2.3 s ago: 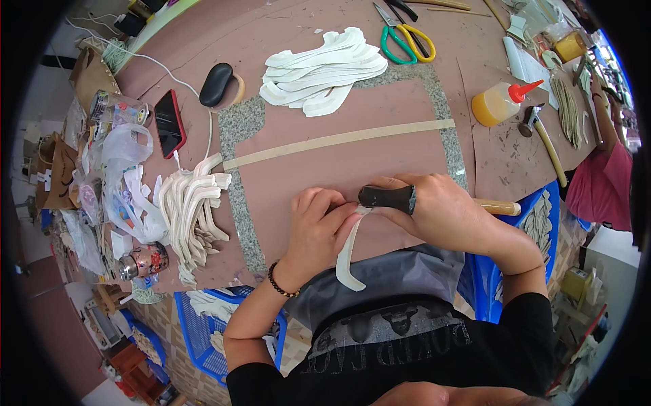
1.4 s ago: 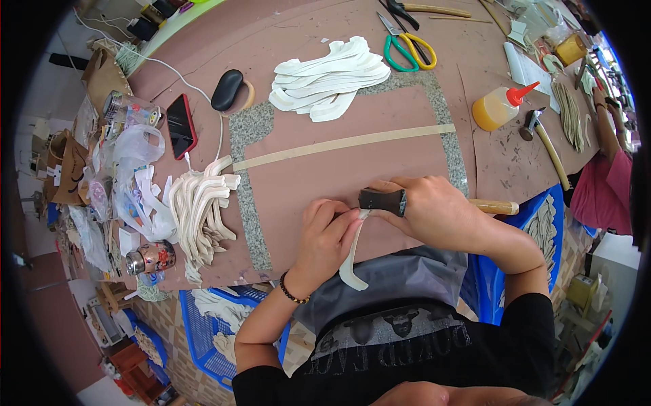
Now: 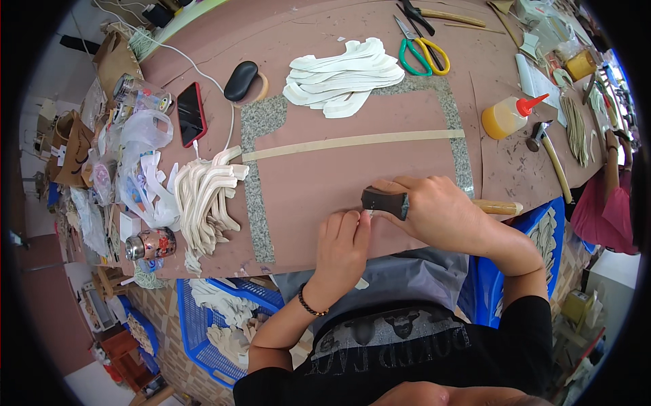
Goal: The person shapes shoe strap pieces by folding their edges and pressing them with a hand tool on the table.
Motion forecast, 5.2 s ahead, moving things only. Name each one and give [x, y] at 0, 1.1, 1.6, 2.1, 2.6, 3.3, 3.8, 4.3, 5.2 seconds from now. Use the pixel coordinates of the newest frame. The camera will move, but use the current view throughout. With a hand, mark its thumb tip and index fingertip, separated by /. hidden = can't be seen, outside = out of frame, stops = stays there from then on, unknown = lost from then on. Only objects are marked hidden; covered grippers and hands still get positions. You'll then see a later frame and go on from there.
black-headed hammer with wooden handle: [392, 203] [406, 203] [402, 206] [382, 216] [366, 223] [382, 220] [362, 222] stops
curved white shoe strap: [364, 239] [370, 212] [364, 217] [348, 227] [338, 236] [351, 225] [339, 233] stops
left hand: [367, 230]/[365, 220] [355, 237]/[368, 215] [350, 245]/[357, 222] [338, 254]/[342, 230] [332, 259]/[332, 238] [332, 239]/[344, 227] [330, 236]/[334, 228] [331, 239]/[334, 232] [333, 250]/[336, 233]
right hand: [390, 216]/[384, 196] [399, 212]/[389, 185] [397, 217]/[386, 195] [377, 228]/[364, 203] [365, 238]/[344, 214] [383, 236]/[370, 206] [360, 230]/[360, 210] [360, 232]/[358, 218] [359, 231]/[354, 216]

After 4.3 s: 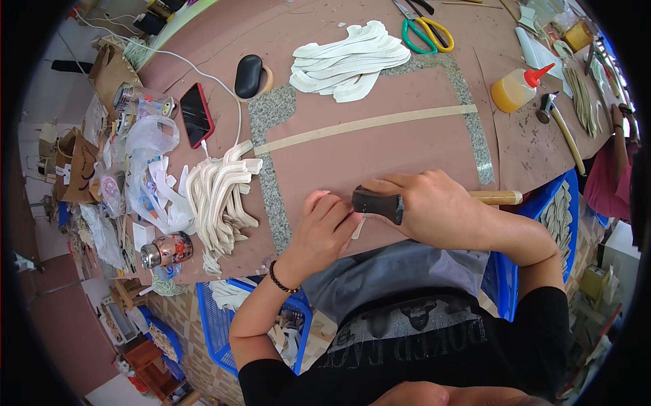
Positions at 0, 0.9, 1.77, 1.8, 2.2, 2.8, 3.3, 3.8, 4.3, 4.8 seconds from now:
black-headed hammer with wooden handle: [384, 204] [383, 204] [378, 205] [380, 203] [384, 204] [381, 201] [384, 206] [376, 217] [382, 220] [380, 201]
left hand: [352, 226]/[355, 219] [355, 238]/[357, 220] [352, 230]/[347, 221] [352, 230]/[346, 221] [361, 234]/[359, 219] [355, 240]/[356, 226] [358, 238]/[355, 226] [368, 244]/[358, 228] [383, 256]/[366, 237] [379, 247]/[366, 228]
right hand: [384, 216]/[380, 201] [383, 215]/[376, 199] [378, 216]/[370, 197] [379, 216]/[370, 198] [377, 215]/[366, 196] [379, 217]/[360, 198] [381, 218]/[363, 203] [371, 225]/[347, 205] [377, 228]/[346, 207] [375, 226]/[356, 203]

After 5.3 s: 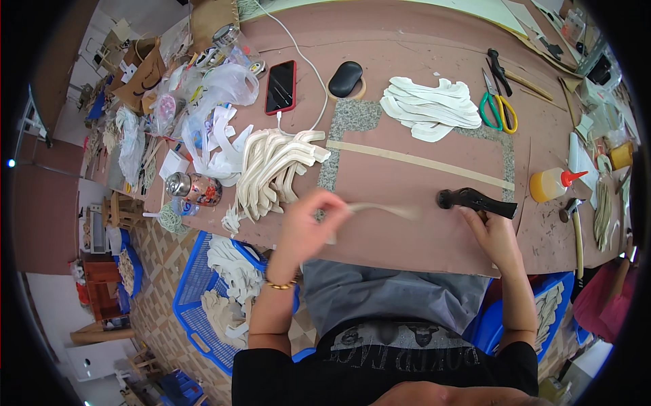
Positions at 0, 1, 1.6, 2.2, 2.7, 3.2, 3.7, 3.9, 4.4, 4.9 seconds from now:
black-headed hammer with wooden handle: [480, 202] [468, 212] [466, 214] [479, 219] [471, 186] [457, 167] [487, 223] [485, 238] [475, 240] [479, 234]
curved white shoe strap: hidden hidden hidden [398, 163] [413, 161] [280, 115] [401, 236] [397, 228] stops
small stack of white shoe straps: hidden [427, 127] [439, 145] [396, 165] [405, 163] [401, 168] stops
left hand: [343, 215]/[339, 210] [438, 123]/[437, 96] [431, 148]/[436, 138] [399, 181]/[396, 157] [412, 173]/[414, 159] [270, 95]/[286, 84] [435, 249]/[430, 230] [437, 250]/[435, 232] [436, 240]/[436, 222] [428, 243]/[438, 228]
right hand: [463, 213]/[467, 204] [451, 215]/[455, 198] [450, 219]/[453, 200] [462, 226]/[466, 208] [452, 192]/[457, 175] [443, 177]/[453, 182] [471, 231]/[474, 215] [466, 247]/[469, 226] [460, 247]/[464, 226] [463, 244]/[464, 221]

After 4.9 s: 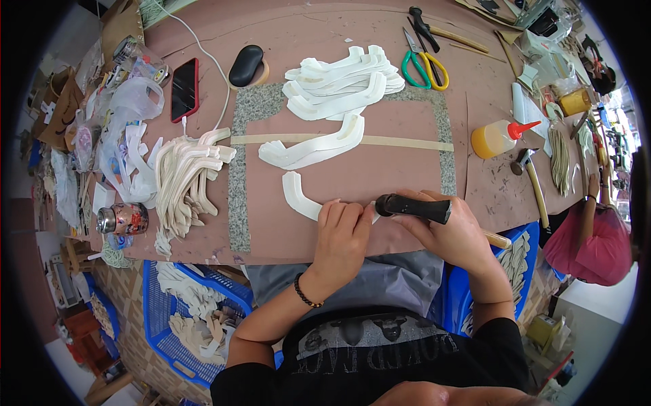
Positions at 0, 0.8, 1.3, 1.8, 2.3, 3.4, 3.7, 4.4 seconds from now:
black-headed hammer with wooden handle: [418, 208] [411, 207] [411, 217] [423, 195] [412, 212] [384, 233] [375, 237] [421, 197]
curved white shoe strap: [321, 213] [322, 217] [325, 224] [345, 220] [350, 222] [351, 224] [344, 228] [378, 216]
left hand: [364, 225]/[371, 207] [355, 237]/[363, 216] [345, 237]/[355, 224] [374, 221]/[378, 205] [359, 234]/[367, 210] [327, 252]/[332, 231] [325, 248]/[331, 229] [361, 239]/[362, 225]
right hand: [401, 221]/[398, 196] [392, 211]/[391, 179] [396, 222]/[394, 187] [409, 209]/[405, 177] [403, 219]/[393, 186] [379, 236]/[364, 201] [374, 246]/[354, 210] [398, 216]/[399, 183]

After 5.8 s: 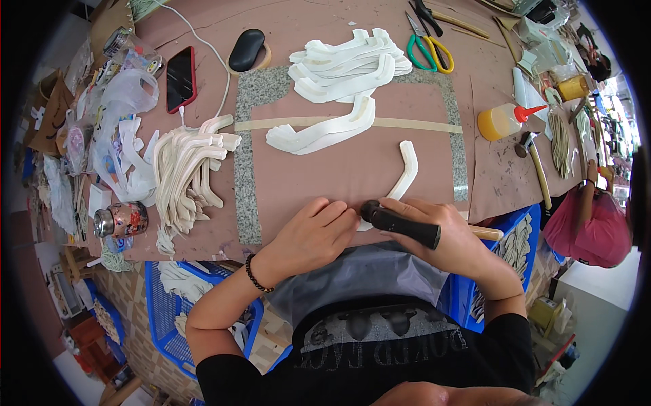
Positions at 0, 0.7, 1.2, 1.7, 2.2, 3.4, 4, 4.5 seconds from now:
black-headed hammer with wooden handle: [405, 225] [400, 219] [386, 212] [397, 189] [430, 203] [433, 190] [419, 198] [405, 190]
curved white shoe strap: [396, 193] [394, 188] [392, 190] [377, 197] [342, 229] [333, 222] [333, 228] [337, 227]
left hand: [339, 237]/[353, 221] [337, 231]/[340, 218] [347, 244]/[349, 232] [339, 230]/[338, 212] [369, 193]/[378, 182] [350, 201]/[370, 190] [353, 209]/[367, 193] [348, 204]/[362, 195]
right hand: [401, 237]/[384, 200] [390, 232]/[375, 202] [371, 222]/[356, 193] [381, 206]/[375, 176] [411, 216]/[410, 185] [418, 200]/[413, 163] [406, 207]/[404, 170] [397, 203]/[391, 170]

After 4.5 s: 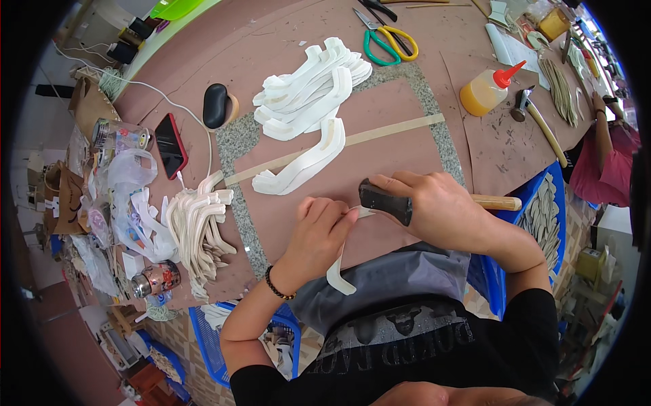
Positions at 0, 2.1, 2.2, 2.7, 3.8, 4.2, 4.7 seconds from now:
black-headed hammer with wooden handle: [392, 202] [369, 209] [365, 212] [361, 208] [393, 205] [380, 207] [366, 235]
curved white shoe strap: [339, 250] [344, 257] [344, 253] [343, 248] [360, 214] [350, 224] [340, 236]
left hand: [346, 225]/[356, 214] [345, 237]/[344, 222] [341, 233]/[336, 220] [344, 236]/[340, 224] [350, 242]/[352, 217] [343, 250]/[343, 226] [336, 259]/[337, 238]
right hand: [387, 217]/[373, 186] [370, 222]/[366, 210] [369, 223]/[366, 210] [365, 219]/[360, 202] [382, 215]/[371, 189] [381, 227]/[356, 201] [375, 242]/[348, 215]

